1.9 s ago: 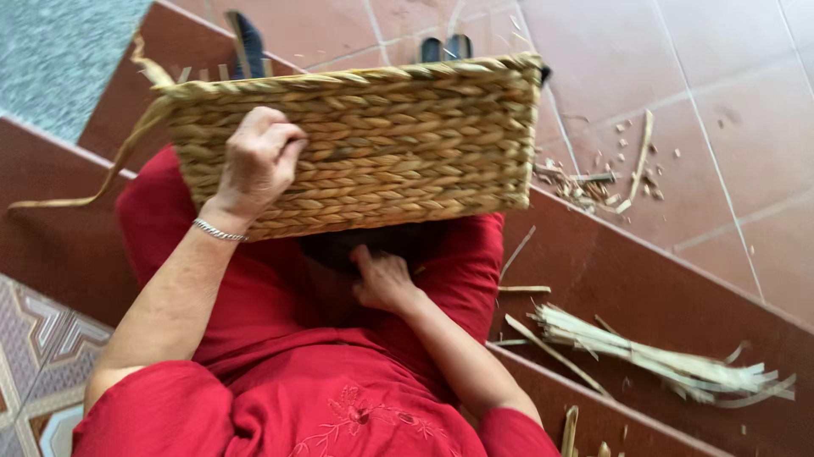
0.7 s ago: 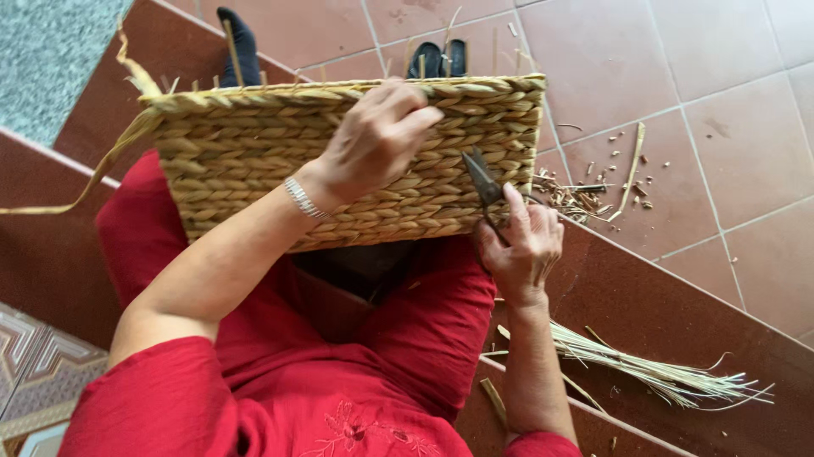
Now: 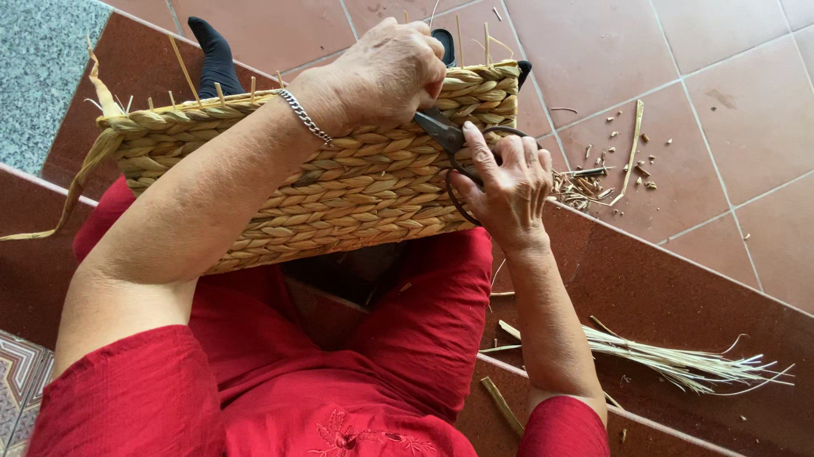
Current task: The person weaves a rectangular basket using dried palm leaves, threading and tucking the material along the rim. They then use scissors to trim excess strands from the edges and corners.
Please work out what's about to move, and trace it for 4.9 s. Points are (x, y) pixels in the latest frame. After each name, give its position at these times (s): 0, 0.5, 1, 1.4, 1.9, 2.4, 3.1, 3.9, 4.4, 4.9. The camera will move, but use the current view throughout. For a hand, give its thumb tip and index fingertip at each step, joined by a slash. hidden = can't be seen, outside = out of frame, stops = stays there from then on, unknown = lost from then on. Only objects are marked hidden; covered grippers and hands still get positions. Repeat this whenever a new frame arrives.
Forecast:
woven rectangular basket: (318, 168) (318, 167) (330, 149) (330, 149) (324, 133) (328, 136) (344, 145) (348, 167) (334, 169) (333, 167)
black metal scissors: (463, 150) (466, 159) (416, 248) (311, 274) (282, 280) hidden hidden hidden hidden hidden
dried leaf strand with crinkled tip: (98, 85) (98, 85) (98, 85) (98, 85) (8, 63) (23, 48) outside (291, 187) (319, 134) (260, 183)
left hand: (426, 103)/(425, 102) (415, 52)/(422, 57) (46, 64)/(52, 59) (59, 113)/(58, 107) (60, 64)/(74, 55) (80, 102)/(110, 82) (192, 153)/(230, 155) (260, 211)/(280, 212) (164, 62)/(185, 73) (195, 108)/(197, 130)
right hand: (454, 175)/(469, 125) (455, 174)/(479, 133) (405, 257)/(419, 219) (319, 294)/(316, 260) (298, 296)/(279, 271) (265, 283)/(282, 259) (418, 203)/(395, 184) (438, 262)/(440, 250) (367, 295)/(382, 287) (374, 288)/(349, 282)

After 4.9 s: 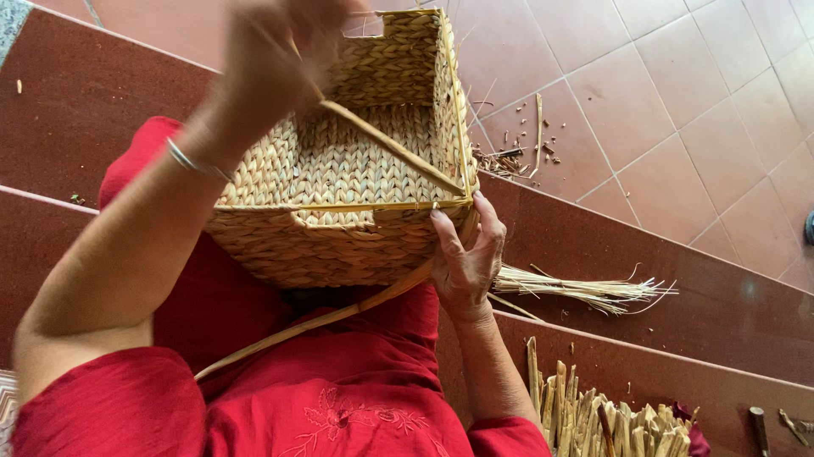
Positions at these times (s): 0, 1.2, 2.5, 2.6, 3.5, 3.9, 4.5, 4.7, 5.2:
woven rectangular basket: (350, 155) (347, 147) (342, 151) (348, 149) (348, 144) (341, 147) (355, 147) (359, 154) (363, 144)
dried leaf strand with crinkled tip: (369, 131) (437, 205) (441, 288) (456, 291) (604, 315) (573, 313) (427, 268) (399, 351) (371, 337)
long dried leaf strand: (350, 311) (350, 311) (350, 311) (350, 311) (350, 311) (350, 311) (350, 311) (350, 311) (390, 318)
left hand: (385, 49)/(369, 71) (417, 208)/(425, 208) (441, 400)/(458, 403) unknown
right hand: (441, 223)/(434, 211) (429, 220)/(435, 214) (421, 234)/(435, 217) (421, 237)/(436, 218) (602, 311)/(548, 339) (542, 325)/(504, 358) (415, 369)/(394, 361) (465, 330)/(467, 308) (437, 238)/(431, 255)

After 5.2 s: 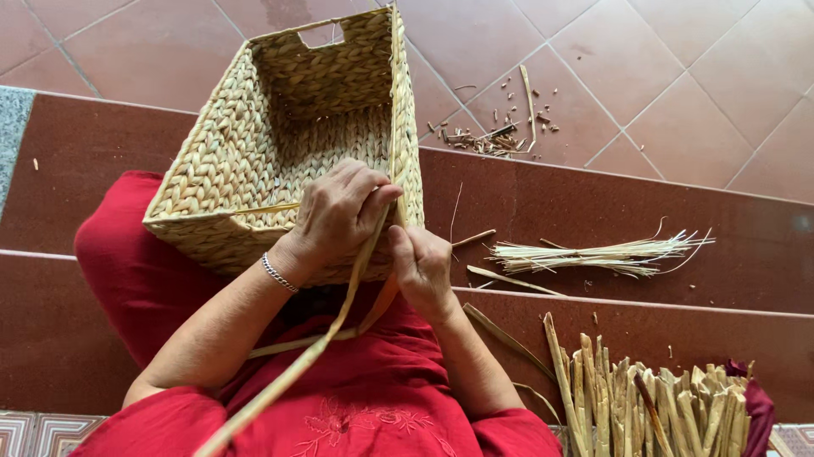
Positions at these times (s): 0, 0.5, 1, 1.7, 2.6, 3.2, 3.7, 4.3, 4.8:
dried leaf strand with crinkled tip: (328, 336) (329, 336) (294, 361) (296, 355) (291, 345) (283, 338) (275, 348) (214, 262) (165, 229)
long dried leaf strand: (371, 317) (374, 322) (384, 350) (387, 337) (190, 282) (213, 268) (210, 273) (177, 343) (238, 301)
left hand: (396, 189)/(382, 185) (374, 192)/(381, 174) (386, 248)/(383, 215) (378, 210)/(369, 176) (348, 202)/(340, 169) (350, 229)/(345, 225) (385, 269)/(383, 236) (376, 205)/(375, 182) (365, 212)/(363, 189)
right hand: (395, 229)/(397, 247) (395, 252)/(396, 266) (381, 263)/(395, 261) (416, 178)/(418, 173) (388, 205)/(391, 188) (393, 184)/(402, 182) (394, 178)/(391, 172) (398, 182)/(392, 177) (391, 202)/(382, 184)

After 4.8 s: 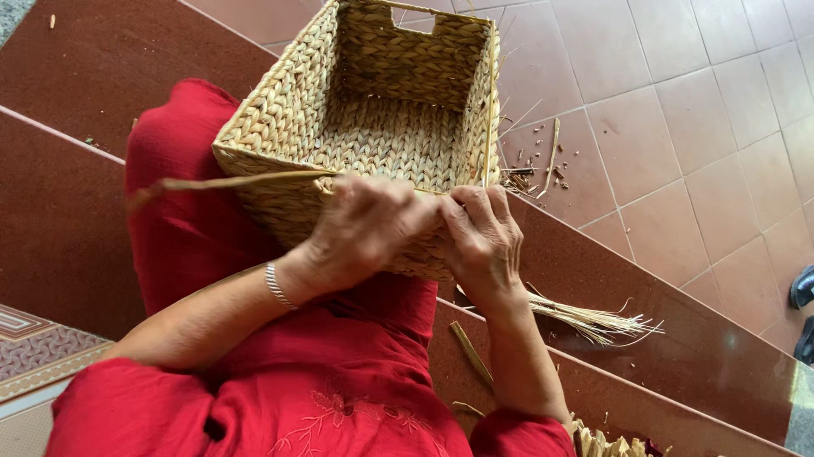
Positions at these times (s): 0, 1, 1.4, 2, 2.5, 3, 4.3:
dried leaf strand with crinkled tip: (261, 179) (261, 203) (271, 206) (309, 231) stops
long dried leaf strand: (273, 263) (398, 225) (389, 234) (212, 162) (431, 184) (435, 181) (379, 272)
left hand: (414, 217)/(423, 196) (371, 227)/(378, 211) (351, 247)/(359, 232) (102, 123)/(92, 111) (399, 243)/(416, 212) (401, 245)/(421, 214) (427, 182)/(417, 195)
right hand: (439, 216)/(441, 198) (439, 192)/(429, 196) (433, 212)/(423, 196) (420, 214)/(421, 194) (418, 218)/(424, 204) (425, 218)/(430, 194) (429, 224)/(427, 199)

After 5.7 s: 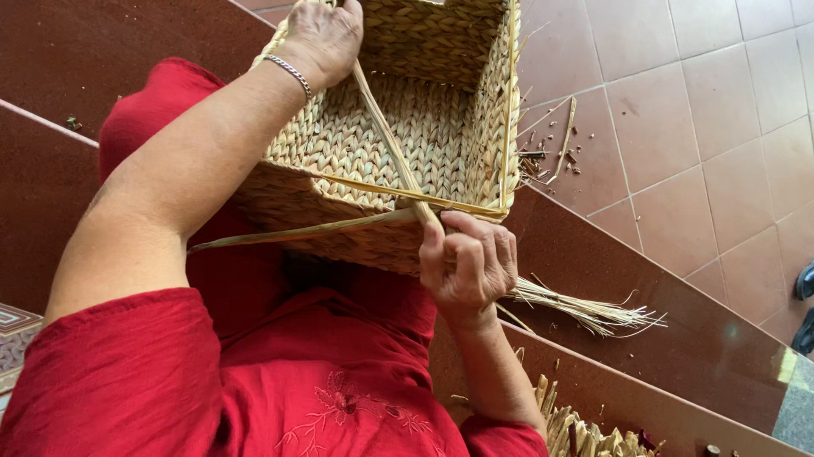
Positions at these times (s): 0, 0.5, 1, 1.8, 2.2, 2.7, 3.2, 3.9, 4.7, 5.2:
woven rectangular basket: (388, 129) (384, 129) (378, 132) (390, 135) (385, 136) (381, 135) (383, 136) (380, 134) (358, 141) (371, 130)
dried leaf strand with crinkled tip: (305, 232) (305, 232) (305, 232) (305, 232) (305, 232) (305, 232) (305, 232) (305, 232) (305, 232) (279, 202)
long dried leaf strand: (384, 129) (368, 138) (407, 161) (394, 183) (382, 185) (368, 187) (386, 193) (404, 271) (442, 174) (453, 174)
left hand: (356, 40)/(348, 1) (340, 74)/(368, 70) (412, 152)/(410, 160) (375, 180)/(389, 179) (372, 181)/(382, 181) (355, 207)/(360, 192) (349, 201)/(364, 177) (390, 374)/(378, 356) (395, 141)/(379, 144) (408, 211)/(379, 185)
right hand: (433, 219)/(447, 245) (428, 217)/(446, 211) (447, 218)/(470, 196) (472, 224)/(482, 194) (465, 210)/(475, 207) (465, 211)/(474, 198) (479, 221)/(500, 201) (395, 247)/(397, 241) (456, 184)/(490, 215) (480, 174)/(498, 196)

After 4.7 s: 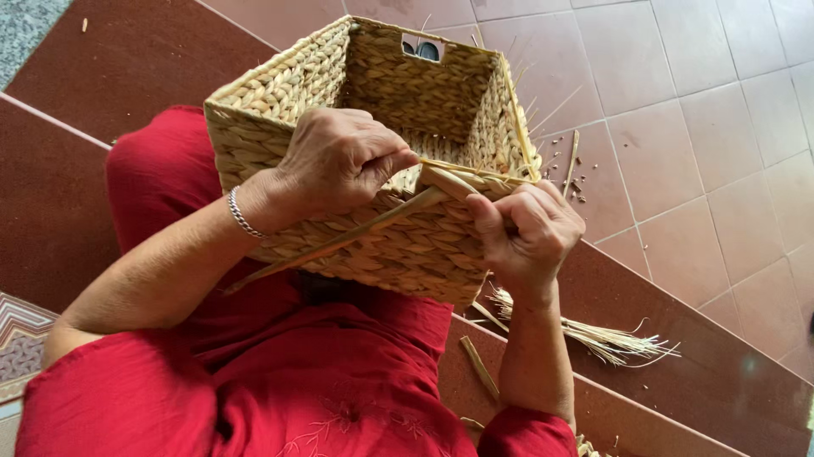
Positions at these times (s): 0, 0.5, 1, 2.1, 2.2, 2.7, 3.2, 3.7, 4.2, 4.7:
woven rectangular basket: (379, 159) (390, 149) (390, 153) (401, 154) (401, 153) (402, 150) (405, 149) (405, 148) (403, 142) (402, 135)
dried leaf strand with crinkled tip: (337, 244) (311, 211) (284, 179) (458, 180) (471, 176) (484, 95) (418, 171) stops
long dried leaf strand: (455, 188) (465, 189) (462, 201) (522, 335) (524, 335) hidden hidden hidden hidden hidden
left hand: (413, 157)/(398, 161) (424, 221)/(398, 196) (399, 178)/(396, 174) (431, 197)/(481, 151) (456, 185)/(495, 151) (474, 115)/(491, 110) (463, 132)/(455, 140) (452, 195)/(457, 188) (463, 193)/(460, 188) (458, 193)/(467, 187)
right hand: (468, 197)/(499, 226) (490, 188)/(507, 210) (486, 205)/(506, 225) (430, 244)/(442, 252) (429, 249)/(444, 256) (448, 232)/(467, 205) (441, 230)/(463, 206) (443, 231)/(465, 209) (448, 221)/(464, 203) (463, 205)/(480, 202)

